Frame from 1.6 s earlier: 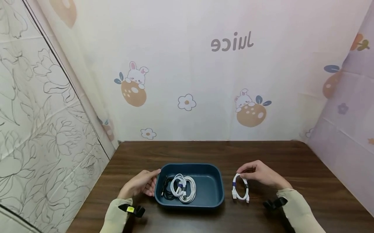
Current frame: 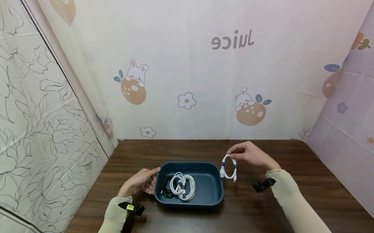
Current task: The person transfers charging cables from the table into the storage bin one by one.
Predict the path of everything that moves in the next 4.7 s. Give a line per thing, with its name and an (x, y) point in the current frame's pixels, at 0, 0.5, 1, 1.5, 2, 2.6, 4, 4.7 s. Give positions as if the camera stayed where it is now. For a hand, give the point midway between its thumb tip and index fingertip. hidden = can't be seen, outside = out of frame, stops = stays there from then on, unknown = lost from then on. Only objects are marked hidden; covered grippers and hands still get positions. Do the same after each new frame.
coiled white charging cable with blue and gray ties: (228, 168) (220, 164) (210, 163) (205, 163) (200, 164) (194, 166) (182, 174) hidden
right hand: (235, 156) (227, 153) (217, 151) (213, 152) (208, 153) (202, 155) (187, 164) unknown

